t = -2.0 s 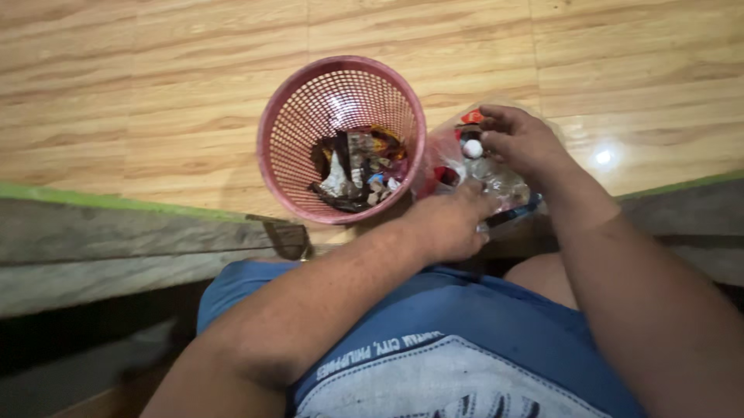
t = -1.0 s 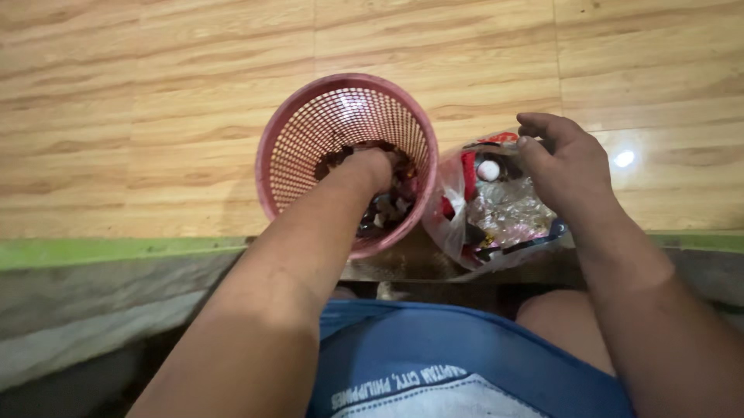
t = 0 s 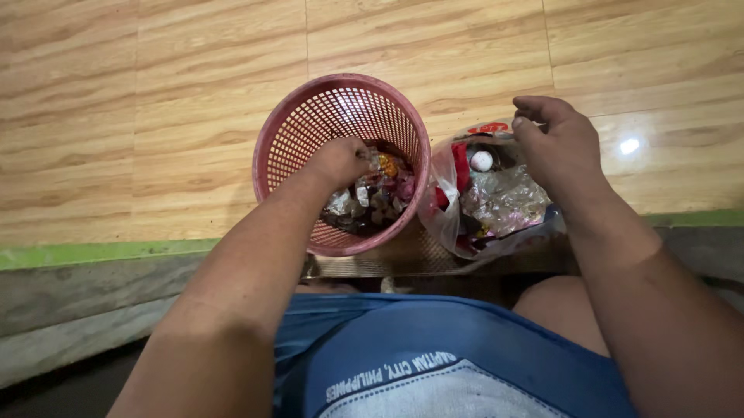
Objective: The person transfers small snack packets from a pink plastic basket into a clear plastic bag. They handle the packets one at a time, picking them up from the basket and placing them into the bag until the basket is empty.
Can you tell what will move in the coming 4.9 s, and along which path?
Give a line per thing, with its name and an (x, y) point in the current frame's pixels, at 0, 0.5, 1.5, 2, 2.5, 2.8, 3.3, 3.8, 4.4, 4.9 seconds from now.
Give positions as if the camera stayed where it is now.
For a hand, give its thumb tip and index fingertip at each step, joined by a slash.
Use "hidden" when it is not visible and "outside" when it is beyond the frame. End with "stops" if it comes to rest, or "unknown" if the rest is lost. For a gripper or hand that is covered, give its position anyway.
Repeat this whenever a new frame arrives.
clear plastic bag: (491, 195) (492, 190) (508, 201) (494, 194) (502, 189) (504, 190) (503, 190) (502, 191) (504, 200) (499, 194)
beige paper scrap: (381, 203) (381, 203) (381, 203) (381, 203) hidden hidden hidden (398, 171) (506, 149) (481, 172)
left hand: (369, 168)/(367, 160) (349, 182)/(352, 172) (499, 178)/(520, 151) (405, 123)/(395, 125) (379, 197)/(381, 189) (375, 204)/(383, 194) (401, 194)/(409, 186) (386, 174)/(389, 160) (484, 166)/(500, 132) (448, 140)/(460, 104)
right hand: (518, 123)/(520, 104) (510, 126)/(513, 107) (520, 129)/(522, 124) (495, 147)/(490, 131) (480, 165)/(467, 144) (477, 158)/(472, 140) (481, 157)/(477, 137) (485, 155)/(485, 133) (513, 125)/(512, 110) (530, 115)/(528, 101)

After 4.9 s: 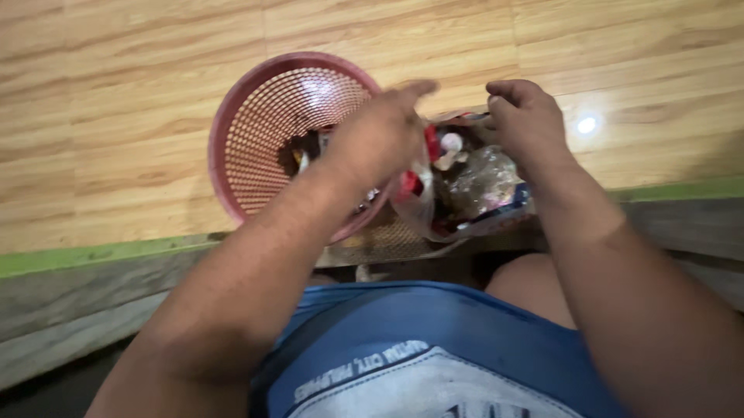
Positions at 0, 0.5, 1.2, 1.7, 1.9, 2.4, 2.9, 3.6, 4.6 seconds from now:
yellow Lumpia snack packet: hidden hidden hidden hidden (358, 129) (368, 114) (497, 188) (485, 166) (475, 168)
left hand: (411, 129)/(422, 92) (357, 167)/(361, 158) (337, 135)/(329, 132) (348, 145)/(352, 140) (342, 132)/(342, 129) (319, 111)/(310, 109) (464, 164)/(457, 157) (443, 183)/(445, 152) (394, 171)/(387, 163)
right hand: (492, 101)/(489, 88) (463, 122)/(464, 104) (467, 122)/(466, 102) (464, 123)/(463, 103) (466, 123)/(464, 102) (478, 100)/(478, 83) (508, 70)/(505, 57) (472, 104)/(468, 86) (448, 161)/(440, 142)

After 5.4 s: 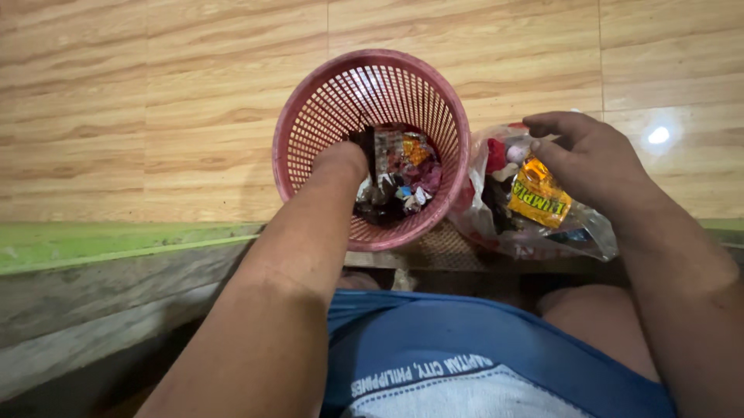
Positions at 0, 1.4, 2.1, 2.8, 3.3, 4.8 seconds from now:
clear plastic bag: (525, 197) (533, 192) (539, 194) (546, 180) (539, 174) (562, 167)
white and yellow snack packet: (364, 188) (369, 155) (509, 147) (527, 171) (504, 172) hidden
left hand: (356, 165)/(353, 162) (354, 145)/(357, 141) (472, 167)/(468, 128) (516, 209)/(515, 167) (505, 270)/(487, 203) (513, 226)/(525, 160)
right hand: (537, 145)/(534, 124) (544, 128)/(545, 107) (574, 111)/(578, 89) (521, 186)/(520, 156) (507, 208)/(498, 165) (488, 222)/(488, 203)

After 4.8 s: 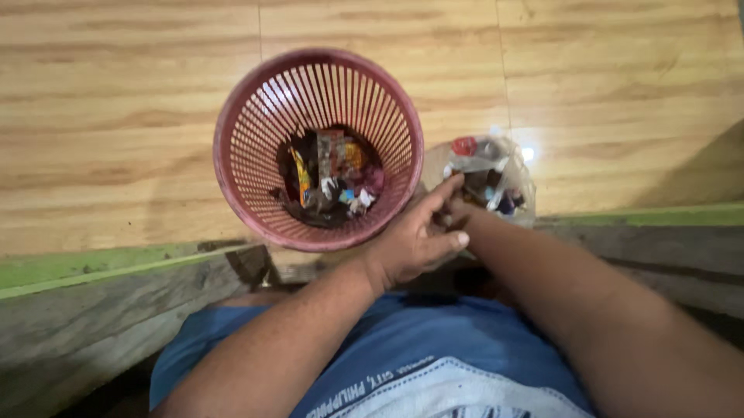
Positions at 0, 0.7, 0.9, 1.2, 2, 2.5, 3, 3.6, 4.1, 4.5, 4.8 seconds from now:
clear plastic bag: (482, 186) (480, 200) (478, 197) (479, 195) (471, 196) (481, 199) (473, 197) (479, 202) (477, 204) (466, 200) (460, 202)
left hand: (462, 241)/(461, 180) (453, 255)/(453, 187) (449, 249)/(447, 181) (449, 244)/(445, 183) (514, 222)/(521, 200) (481, 205)/(483, 188) (476, 208)/(488, 181) (448, 162)/(450, 157) (453, 154)/(461, 143) (436, 246)/(454, 215) (395, 258)/(407, 228)
right hand: (418, 237)/(415, 220) (449, 251)/(450, 236) (443, 246)/(443, 239) (456, 246)/(451, 235) (541, 152)/(535, 125) (530, 157)/(518, 138) (530, 151)/(523, 127) (542, 146)/(530, 123) (537, 150)/(536, 108) (526, 147)/(529, 103) (527, 157)/(526, 119)

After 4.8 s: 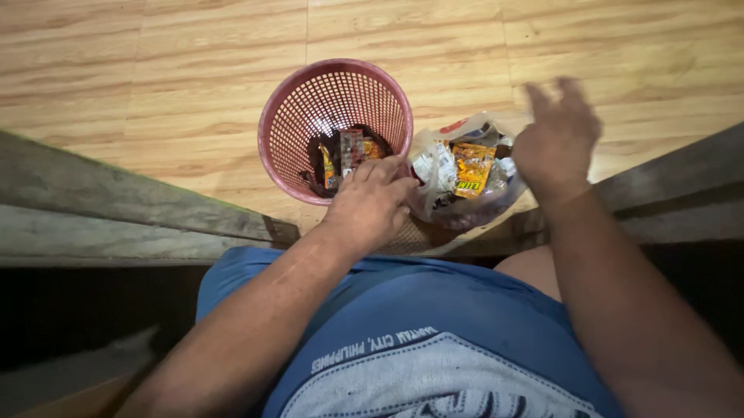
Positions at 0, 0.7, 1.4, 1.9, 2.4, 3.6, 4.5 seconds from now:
red and silver snack wrapper: (352, 149) (352, 149) (354, 151) (349, 150) (433, 85) (509, 181) (504, 179)
left hand: (401, 211)/(412, 186) (325, 148)/(329, 131) (355, 170)/(350, 168) (348, 141)/(355, 134) (422, 107)/(430, 75) (506, 199)/(526, 193) (393, 115)/(394, 104)
right hand: (529, 129)/(524, 93) (452, 155)/(451, 134) (489, 127)/(490, 109) (497, 124)/(496, 106) (530, 134)/(539, 101) (537, 126)/(536, 98) (508, 124)/(523, 84)

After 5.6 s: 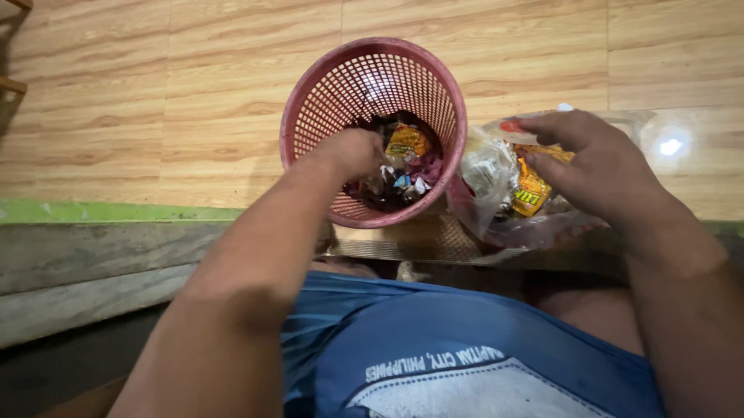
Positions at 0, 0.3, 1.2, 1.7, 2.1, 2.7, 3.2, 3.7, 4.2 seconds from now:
stained transparent wrapper: (374, 176) (374, 156) (578, 86) (579, 147) (561, 180) (541, 183) stops
left hand: (372, 182)/(372, 167) (369, 142)/(373, 132) (556, 75)/(557, 49) (553, 169)/(568, 162) (572, 198)/(583, 149) (503, 200)/(516, 161) (481, 137)/(484, 103) (362, 181)/(357, 169) (368, 203)/(364, 195)
right hand: (533, 161)/(523, 128) (567, 127)/(571, 99) (628, 127)/(631, 86) (618, 121)/(625, 85) (612, 124)/(619, 87) (626, 118)/(631, 76) (555, 130)/(557, 98) (542, 142)/(538, 111) (542, 146)/(539, 115)

